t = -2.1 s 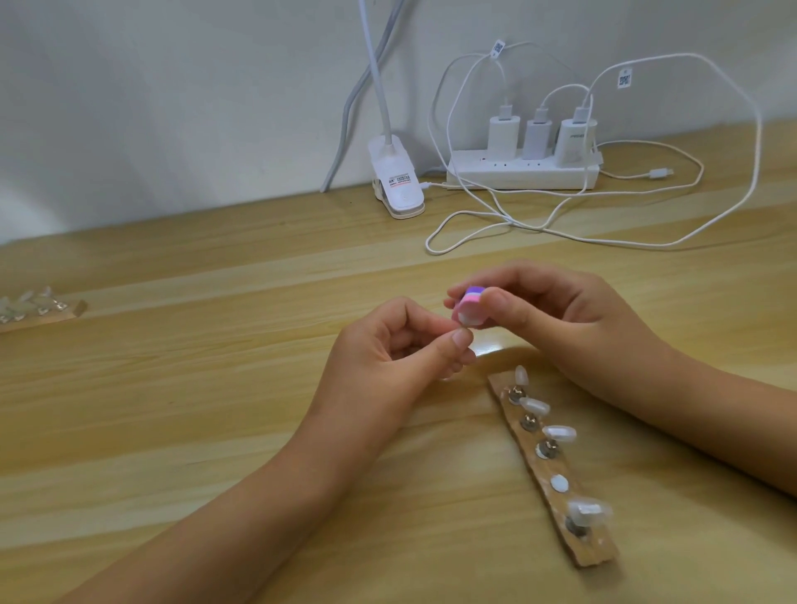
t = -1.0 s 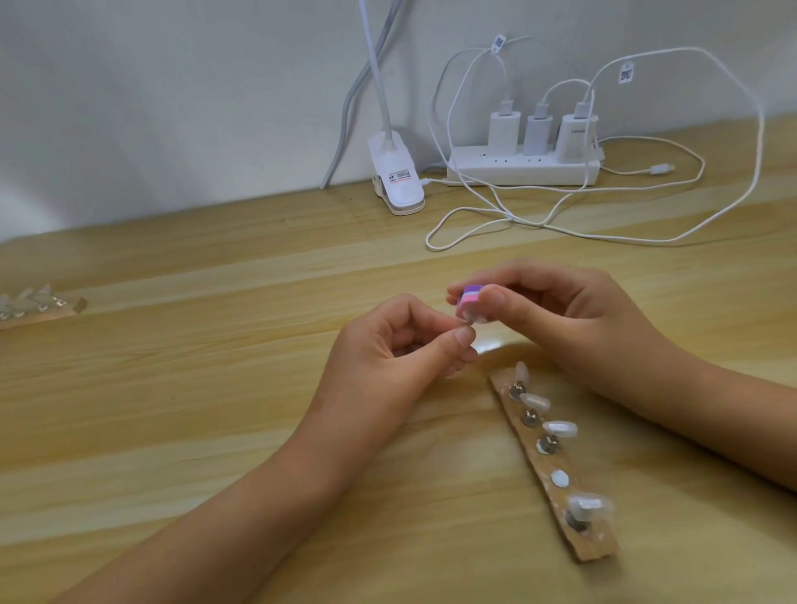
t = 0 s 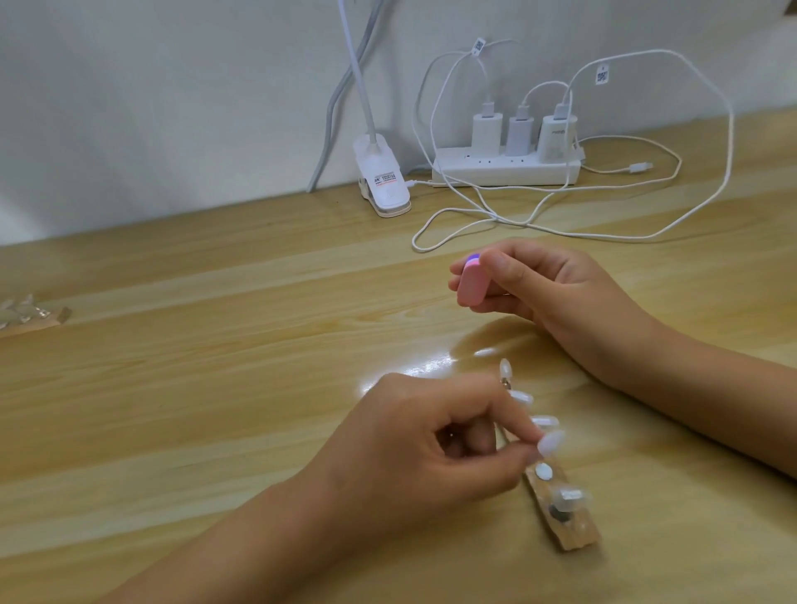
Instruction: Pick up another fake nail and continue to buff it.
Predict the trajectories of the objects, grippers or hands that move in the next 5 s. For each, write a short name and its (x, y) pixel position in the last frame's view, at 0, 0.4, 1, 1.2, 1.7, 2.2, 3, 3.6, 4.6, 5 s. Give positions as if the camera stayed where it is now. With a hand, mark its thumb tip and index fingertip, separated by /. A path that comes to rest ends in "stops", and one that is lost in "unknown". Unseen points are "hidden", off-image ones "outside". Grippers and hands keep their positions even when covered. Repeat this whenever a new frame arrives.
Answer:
pink and purple nail buffer: (473, 280) (480, 265) (490, 233) (492, 232) (485, 244) (461, 285) (457, 302) (467, 302) (459, 311) (470, 276)
fake nail on metal stand: (549, 443) (562, 467) (543, 429) stops
fake nail on metal stand: (567, 502) (567, 502) (560, 474) (556, 488) (446, 303) hidden hidden hidden hidden (459, 312)
left hand: (539, 438)/(525, 436) (531, 465)/(527, 457) (575, 490)/(540, 475) (540, 455)/(535, 455) (453, 321)/(460, 309) (459, 327)/(472, 318) (460, 328)/(470, 336) (467, 330)/(478, 341) (472, 333)/(481, 347) (463, 324)/(473, 312)
right hand: (489, 258)/(461, 278) (486, 241)/(478, 251) (508, 224)/(477, 234) (516, 209)/(465, 230) (508, 235)/(462, 210) (472, 302)/(457, 265) (442, 334)/(432, 266) (456, 320)/(444, 279) (442, 324)/(439, 295) (475, 284)/(446, 261)

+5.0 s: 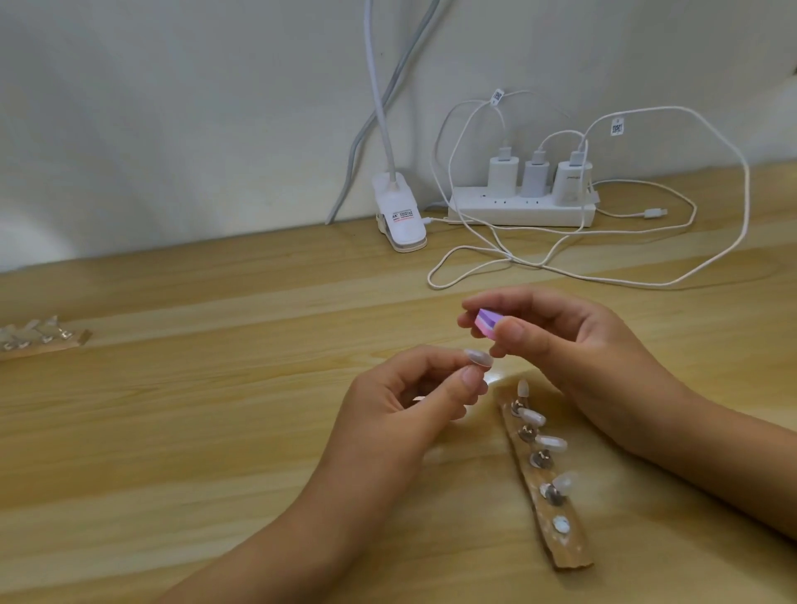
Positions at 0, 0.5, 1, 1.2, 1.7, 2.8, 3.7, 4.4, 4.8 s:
pink and purple nail buffer: (489, 324) (487, 350) (484, 345) (483, 350) (476, 349) (473, 344) (478, 345) (477, 344) (490, 322)
left hand: (481, 373)/(492, 360) (484, 381)/(479, 374) (490, 382)/(479, 383) (487, 384)/(480, 390) (483, 384)/(475, 385) (478, 378)/(467, 378) (484, 378)/(469, 381) (474, 377)/(466, 378) (476, 369)/(470, 359)
right hand: (495, 333)/(465, 306) (477, 366)/(471, 335) (491, 336)/(470, 342) (478, 343)/(467, 353) (477, 357)/(467, 343) (473, 359)/(462, 337) (479, 362)/(476, 340) (474, 358)/(471, 335) (498, 316)/(476, 313)

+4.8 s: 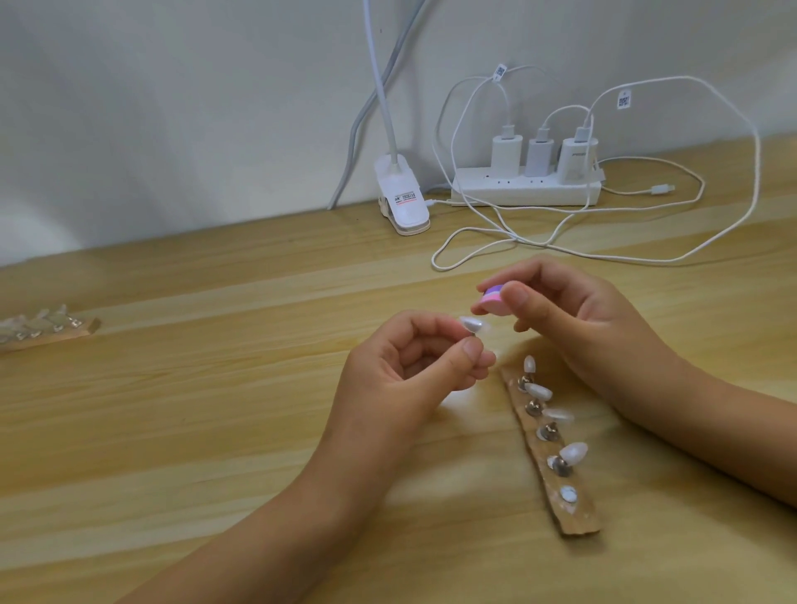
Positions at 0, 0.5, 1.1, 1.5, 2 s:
pink and purple nail buffer: (496, 299) (506, 289) (488, 328) (493, 325) (489, 322)
left hand: (483, 344)/(477, 336) (474, 338)/(474, 326) (485, 353)/(486, 352) (491, 346)/(485, 349) (484, 342)/(491, 339)
right hand: (504, 291)/(482, 291) (519, 284)/(492, 280) (480, 353)/(462, 302) (489, 344)/(466, 291) (485, 341)/(462, 282)

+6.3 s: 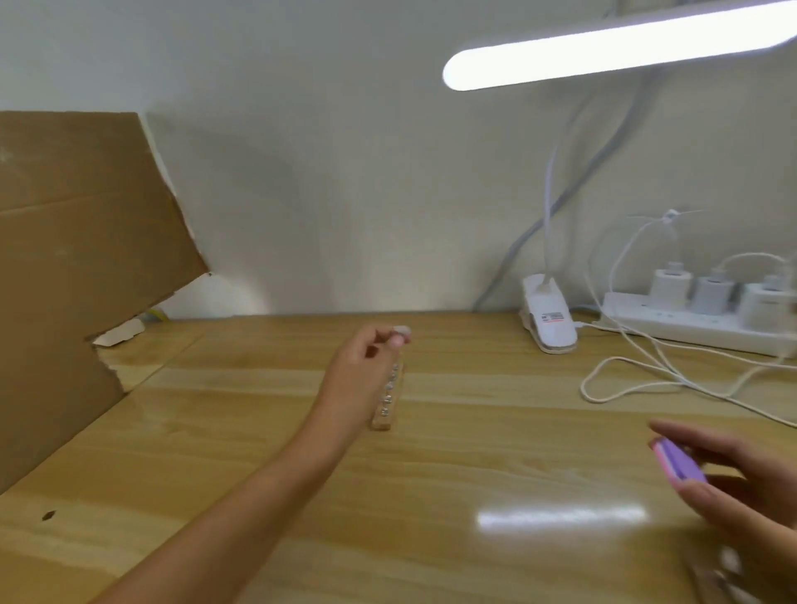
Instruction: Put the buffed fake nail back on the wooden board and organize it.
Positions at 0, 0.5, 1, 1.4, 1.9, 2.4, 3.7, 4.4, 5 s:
pink and purple nail buffer: hidden (680, 515) (674, 501) (679, 492) (686, 506) (687, 497) (685, 497) (704, 523) (707, 506)
fake nail on metal stand: hidden hidden hidden hidden hidden hidden (660, 503) (669, 509) (676, 514)

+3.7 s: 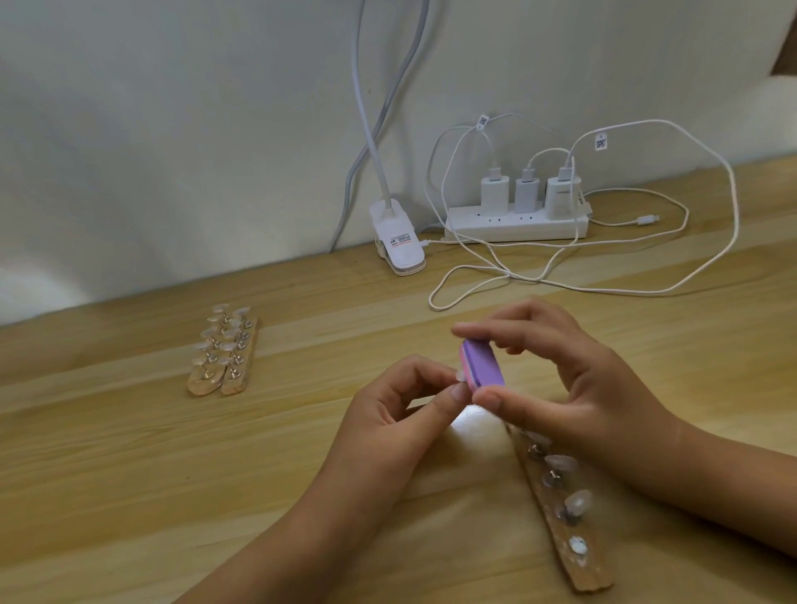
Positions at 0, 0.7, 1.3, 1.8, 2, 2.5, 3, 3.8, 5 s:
pink and purple nail buffer: (481, 366) (495, 382) (496, 366) (497, 390) (500, 374) (496, 384) (489, 353) (477, 353) (476, 361)
fake nail on metal stand: (462, 377) (470, 380) (476, 382) (479, 386) (480, 388) (466, 377) (452, 366) (462, 370) (465, 377)
left hand: (478, 389)/(476, 393) (473, 399)/(486, 403) (485, 392)/(493, 390) (486, 398)/(490, 394) (489, 401)/(488, 395) (482, 405)/(494, 399) (468, 378)/(460, 370) (462, 391)/(455, 386) (464, 392)/(467, 388)
right hand: (478, 398)/(451, 332) (493, 386)/(447, 350) (490, 384)/(452, 347) (484, 404)/(451, 364) (490, 394)/(454, 364) (486, 400)/(453, 371) (480, 382)/(466, 314) (479, 380)/(459, 321) (490, 372)/(449, 351)

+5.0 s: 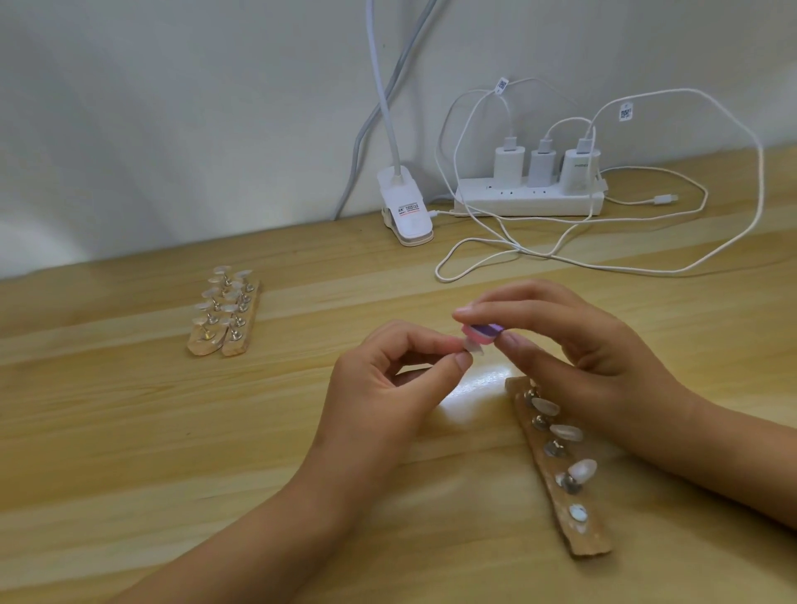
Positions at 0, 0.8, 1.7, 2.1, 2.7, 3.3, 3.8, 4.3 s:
pink and purple nail buffer: (483, 331) (484, 327) (483, 340) (482, 346) (504, 311) (503, 327) stops
fake nail on metal stand: (472, 346) (467, 342) (474, 352) (509, 393) (576, 471) (583, 510) hidden hidden
left hand: (471, 360)/(476, 354) (469, 355)/(476, 348) (474, 358)/(481, 352) (472, 359)/(483, 356) (576, 470)/(576, 461) (507, 422)/(493, 429) unknown
right hand: (499, 341)/(459, 317) (497, 339)/(464, 310) (491, 341)/(461, 311) (489, 348)/(457, 318) (505, 314)/(490, 271) (645, 454)/(613, 425) unknown

